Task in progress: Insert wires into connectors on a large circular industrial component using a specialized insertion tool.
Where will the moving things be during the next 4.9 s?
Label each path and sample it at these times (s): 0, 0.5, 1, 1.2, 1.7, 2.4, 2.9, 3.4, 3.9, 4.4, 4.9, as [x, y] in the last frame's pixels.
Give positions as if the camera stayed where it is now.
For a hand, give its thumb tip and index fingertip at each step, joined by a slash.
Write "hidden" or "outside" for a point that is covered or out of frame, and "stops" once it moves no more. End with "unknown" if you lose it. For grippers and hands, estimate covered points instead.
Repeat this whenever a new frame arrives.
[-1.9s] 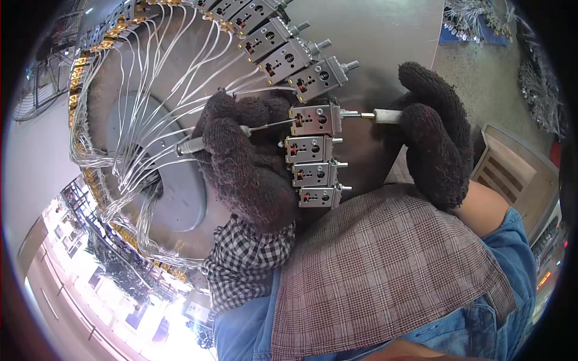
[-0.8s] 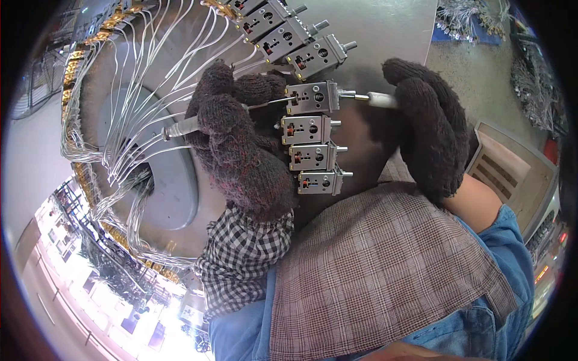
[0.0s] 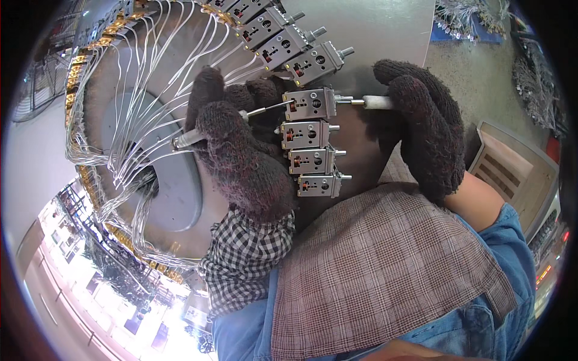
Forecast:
thin metal probe with gray handle: [224, 125] [227, 123] [228, 123] [227, 121] [227, 118] [231, 111] [229, 107] [222, 101] [139, 227] [129, 201] [126, 185]
white-handled screwdriver: [377, 103] [376, 103] [376, 104] [376, 102] [377, 100] [378, 94] [380, 91] [327, 95] [307, 78] [283, 38] [203, 18]
circular turntable with wired metal connectors: [171, 149] [171, 149] [171, 149] [171, 149] [171, 149] [171, 149] [171, 149] [171, 149] [160, 135] [155, 142] [154, 155]
left hand: [211, 110]/[215, 83] [218, 104]/[231, 82] [214, 105]/[236, 86] [212, 107]/[240, 89] [208, 102]/[239, 88] [223, 93]/[249, 81] [214, 90]/[247, 81] [224, 83]/[238, 65] [142, 220]/[137, 209] [142, 189]/[142, 182] [144, 183]/[134, 163]
right hand: [408, 78]/[380, 72] [406, 81]/[379, 75] [407, 84]/[378, 75] [411, 83]/[380, 74] [413, 100]/[391, 70] [404, 85]/[385, 67] [411, 94]/[392, 61] [372, 85]/[348, 46] [342, 83]/[323, 49] [320, 30]/[302, 12] [251, 11]/outside

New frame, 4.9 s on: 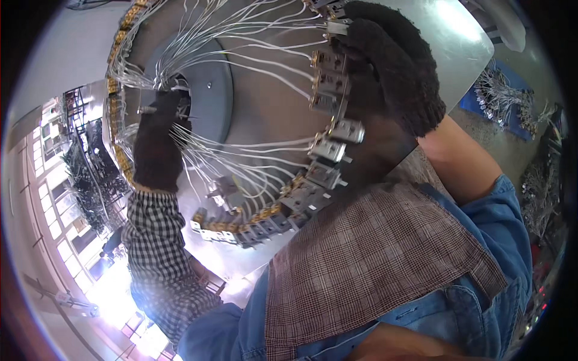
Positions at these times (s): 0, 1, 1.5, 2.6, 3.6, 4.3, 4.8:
thin metal probe with gray handle: [161, 112] [252, 55] [267, 63] [278, 67] [263, 72] [259, 73] [258, 73]
white-handled screwdriver: [336, 28] [384, 47] [351, 46] [400, 88] [397, 90] [387, 87] [386, 85]
left hand: [179, 118]/[177, 96] [262, 49]/[269, 34] [276, 43]/[319, 51] [255, 56]/[276, 38] [251, 62]/[267, 37] [262, 62]/[263, 45] [259, 55]/[264, 47]
right hand: [369, 46]/[383, 1] [422, 57]/[399, 36] [388, 60]/[369, 34] [423, 108]/[412, 84] [424, 102]/[407, 79] [390, 115]/[409, 77] [390, 124]/[407, 71]

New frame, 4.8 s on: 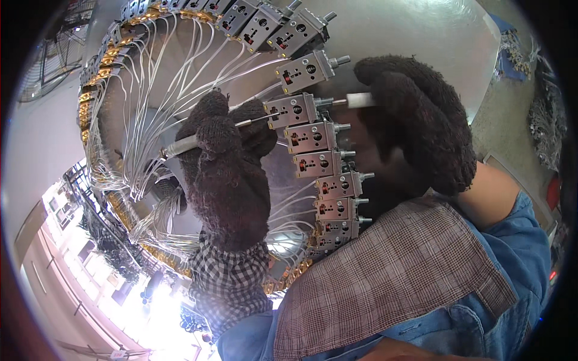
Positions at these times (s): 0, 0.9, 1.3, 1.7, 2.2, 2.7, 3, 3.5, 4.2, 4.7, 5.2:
thin metal probe with gray handle: [217, 134] [214, 129] [214, 132] [215, 129] [213, 129] [214, 129] [213, 130] [214, 133] [208, 130] [208, 131] [219, 155]
white-handled screwdriver: [358, 100] [356, 98] [355, 99] [355, 95] [358, 97] [356, 96] [356, 97] [358, 99] [354, 91] [354, 92] [381, 120]
left hand: [207, 122]/[215, 100] [206, 119]/[213, 94] [209, 119]/[215, 97] [214, 117]/[213, 95] [207, 116]/[212, 93] [211, 119]/[211, 94] [207, 121]/[213, 97] [213, 122]/[212, 96] [196, 129]/[212, 94] [203, 132]/[212, 97] [212, 149]/[220, 117]
right hand: [374, 140]/[377, 80] [372, 129]/[373, 78] [381, 127]/[369, 77] [377, 126]/[362, 78] [394, 98]/[369, 65] [377, 120]/[363, 74] [377, 116]/[361, 69] [387, 110]/[369, 67] [381, 88]/[358, 65] [389, 92]/[357, 70] [411, 121]/[395, 82]

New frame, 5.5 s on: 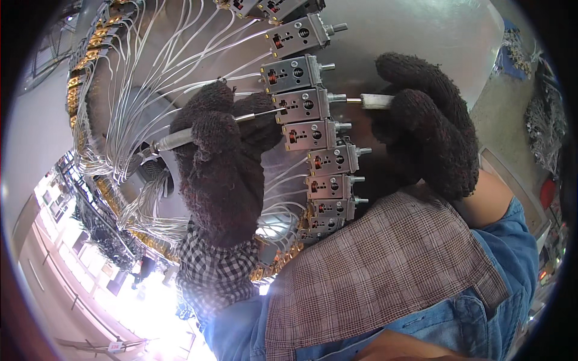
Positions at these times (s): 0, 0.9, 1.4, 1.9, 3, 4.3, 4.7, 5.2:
thin metal probe with gray handle: [211, 127] [228, 111] [225, 116] [223, 120] [226, 118] [235, 142] stops
white-handled screwdriver: [374, 102] [375, 97] [374, 98] [374, 101] [373, 95] [379, 129] stops
left hand: [202, 126]/[211, 88] [223, 97]/[239, 76] [218, 113]/[227, 81] [210, 114]/[221, 82] [221, 113]/[229, 83] [219, 138]/[237, 106] [227, 134]/[241, 102] [232, 140]/[241, 104]
right hand: [413, 108]/[391, 63] [390, 108]/[393, 70] [386, 122]/[386, 71] [406, 105]/[385, 70] [388, 127]/[381, 76] [410, 135]/[398, 87] [403, 140]/[390, 95] [388, 155]/[401, 115]

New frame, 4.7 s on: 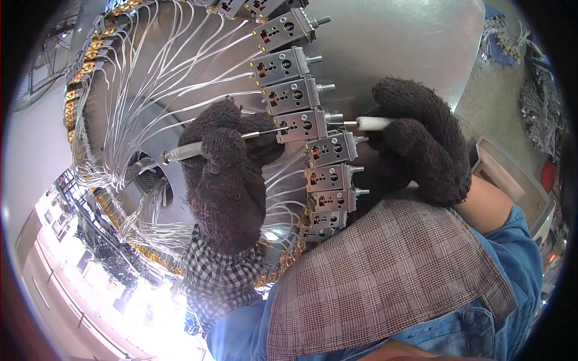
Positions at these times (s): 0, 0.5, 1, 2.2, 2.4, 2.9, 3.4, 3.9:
thin metal probe with gray handle: [221, 143] [222, 145] [221, 146] [218, 149] [218, 149] [226, 143] [210, 142] [169, 261]
left hand: [209, 137]/[225, 106] [215, 142]/[224, 108] [209, 145]/[222, 112] [207, 144]/[220, 112] [208, 145]/[220, 111] [207, 142]/[220, 110] [198, 137]/[217, 106] [174, 273]/[204, 208]
right hand: [397, 129]/[378, 84] [383, 147]/[390, 99] [388, 147]/[392, 96] [390, 139]/[382, 90] [382, 138]/[385, 99] [383, 147]/[377, 97] [402, 111]/[384, 79] [267, 270]/[204, 272]

